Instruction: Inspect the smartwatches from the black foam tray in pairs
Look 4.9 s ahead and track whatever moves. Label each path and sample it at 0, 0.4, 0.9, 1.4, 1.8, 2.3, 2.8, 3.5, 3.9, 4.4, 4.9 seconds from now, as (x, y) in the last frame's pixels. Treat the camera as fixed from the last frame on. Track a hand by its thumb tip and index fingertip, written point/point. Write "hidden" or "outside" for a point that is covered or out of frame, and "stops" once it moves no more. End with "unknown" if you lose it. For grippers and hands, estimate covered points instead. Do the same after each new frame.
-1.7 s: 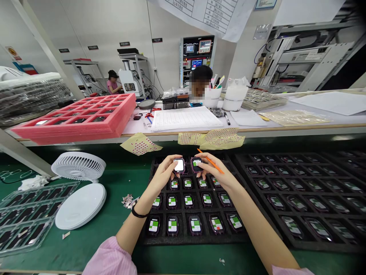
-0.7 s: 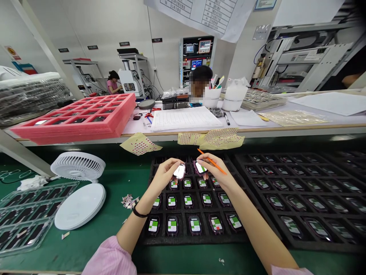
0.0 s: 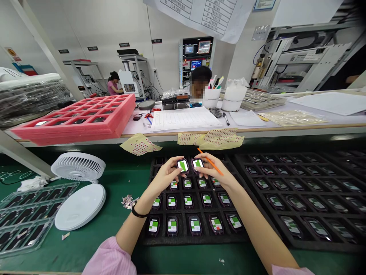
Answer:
orange stick tool: (210, 162) (211, 161) (209, 163) (211, 161) (210, 162) (209, 161) (208, 161) (200, 169) (202, 171) (205, 175) (209, 165)
purple smartwatch: (182, 166) (179, 171) (180, 166) (180, 169) (180, 166) (179, 164) (178, 163) (184, 171) (183, 175) (185, 178) (186, 176)
purple smartwatch: (198, 164) (200, 167) (194, 164) (200, 167) (198, 162) (194, 161) (198, 162) (189, 173) (189, 174) (191, 177) (192, 175)
left hand: (184, 168)/(184, 158) (182, 163)/(183, 165) (186, 172)/(183, 160) (182, 162)/(184, 163) (187, 170)/(184, 161) (183, 164)/(182, 157) (183, 165)/(181, 156) (189, 177)/(189, 164) (186, 179)/(192, 165) (188, 183)/(196, 167) (187, 181)/(194, 165)
right hand: (195, 168)/(196, 160) (198, 159)/(196, 161) (195, 171)/(193, 159) (197, 161)/(197, 161) (194, 167)/(196, 158) (198, 163)/(193, 154) (195, 166)/(195, 156) (188, 170)/(185, 161) (189, 176)/(183, 165) (190, 180)/(185, 171) (200, 164)/(193, 158)

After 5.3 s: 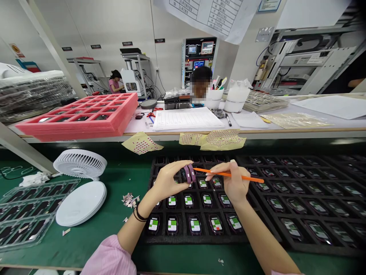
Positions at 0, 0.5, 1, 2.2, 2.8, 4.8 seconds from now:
orange stick tool: (228, 175) (233, 188) (232, 193) (211, 170) (229, 167) (196, 214)
purple smartwatch: (186, 174) (187, 177) (187, 178) (188, 172) (184, 167) hidden
purple smartwatch: (192, 173) (193, 175) (193, 176) (195, 170) (210, 167) hidden
left hand: (186, 180)/(194, 164) (186, 182)/(195, 166) (187, 183)/(197, 166) (195, 184)/(193, 163) (194, 176)/(188, 160) (155, 190)/(160, 182)
right hand: (232, 162)/(212, 175) (228, 173)/(209, 183) (227, 179)/(207, 188) (194, 174)/(210, 175) (214, 164)/(226, 170) (163, 208)/(170, 210)

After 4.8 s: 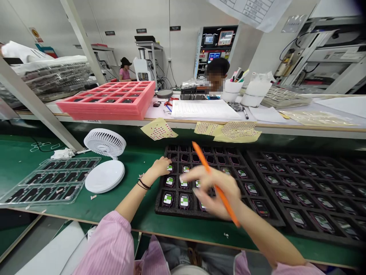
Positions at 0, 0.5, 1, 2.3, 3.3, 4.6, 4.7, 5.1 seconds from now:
orange stick tool: (215, 183) (191, 163) (195, 157) hidden hidden hidden hidden hidden
purple smartwatch: (169, 167) (169, 168) (168, 164) (195, 146) (195, 149) (195, 146) stops
purple smartwatch: (186, 169) (186, 169) (189, 163) (207, 149) stops
left hand: (168, 172)/(172, 165) (168, 173)/(171, 166) (170, 168)/(167, 162) (197, 149)/(196, 141) (199, 147)/(198, 146) (198, 147)/(196, 142) (199, 149)/(196, 142) (197, 146)/(195, 141)
right hand: (186, 177)/(191, 179) (188, 174)/(186, 167) (189, 169)/(188, 160) (208, 150)/(205, 144) (206, 150)/(203, 146) (207, 151)/(204, 144) (206, 152)/(204, 144) (207, 149)/(205, 145)

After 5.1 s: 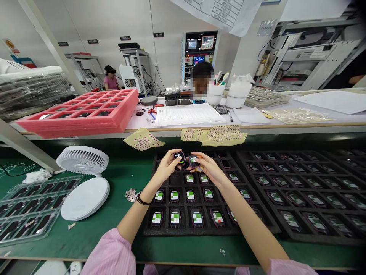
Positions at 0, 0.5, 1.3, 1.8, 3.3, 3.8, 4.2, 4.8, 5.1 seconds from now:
purple smartwatch: (194, 161) (194, 160) (197, 164) (195, 160) (194, 161) (196, 161) (196, 162) (200, 161) (203, 161)
left hand: (183, 157)/(182, 151) (182, 157)/(181, 151) (182, 157)/(184, 159) (185, 164)/(183, 151) (179, 156)/(182, 155) stops

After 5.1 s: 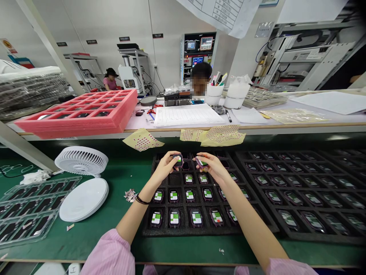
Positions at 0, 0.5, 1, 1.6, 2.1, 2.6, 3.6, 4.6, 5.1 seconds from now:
orange stick tool: hidden hidden hidden (195, 164) (196, 166) (207, 154) (200, 165) (232, 169) (235, 171)
purple smartwatch: (178, 160) (177, 159) (185, 164) (184, 167) (185, 171) (176, 158) (179, 163) (185, 166) (187, 170)
purple smartwatch: (202, 161) (196, 160) (191, 166) (190, 166) (191, 169) (180, 157) (183, 162) (190, 164) (193, 169)
left hand: (181, 157)/(181, 154) (182, 159)/(179, 152) (191, 173)/(190, 159) (190, 174)/(191, 159) (190, 176)/(194, 162) (186, 164)/(181, 152) (181, 155)/(186, 163) (192, 174)/(189, 158) (195, 177)/(194, 161)
right hand: (196, 157)/(197, 155) (194, 163)/(192, 153) (191, 158)/(187, 156) (189, 167)/(184, 161) (187, 172)/(184, 161) (191, 161)/(190, 150) (184, 171)/(181, 159) (233, 167)/(213, 164) (244, 170)/(222, 174)

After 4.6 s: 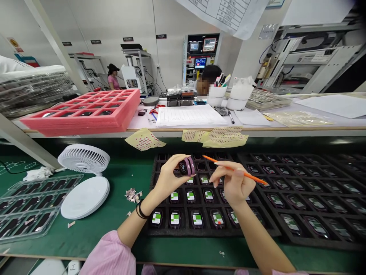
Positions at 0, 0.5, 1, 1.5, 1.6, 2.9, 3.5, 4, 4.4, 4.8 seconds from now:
orange stick tool: (235, 170) (238, 173) (238, 174) (238, 170) (236, 172) (210, 167) (213, 163) (190, 168) (188, 171) (206, 174)
purple smartwatch: (186, 167) (189, 171) (189, 171) (190, 173) (190, 174) (188, 165) (178, 157) (163, 172) (162, 177) (161, 179)
purple smartwatch: (192, 165) (195, 169) (194, 170) (196, 171) (196, 172) (194, 163) (195, 161) (181, 174) (175, 179) hidden
left hand: (194, 175)/(191, 158) (197, 178)/(196, 162) (197, 179)/(196, 162) (198, 180)/(197, 163) (198, 180)/(197, 163) (194, 175)/(192, 157) (185, 165)/(178, 149) (166, 166)/(164, 169) (166, 173)/(167, 174) (193, 175)/(190, 176)
right hand: (236, 169)/(216, 165) (247, 172)/(224, 175) (250, 174)/(226, 177) (234, 166)/(217, 174) (233, 167)/(217, 174) (193, 168)/(206, 166) (199, 160)/(210, 163) (180, 167)/(188, 170) (182, 168)/(184, 173) (203, 172)/(201, 175)

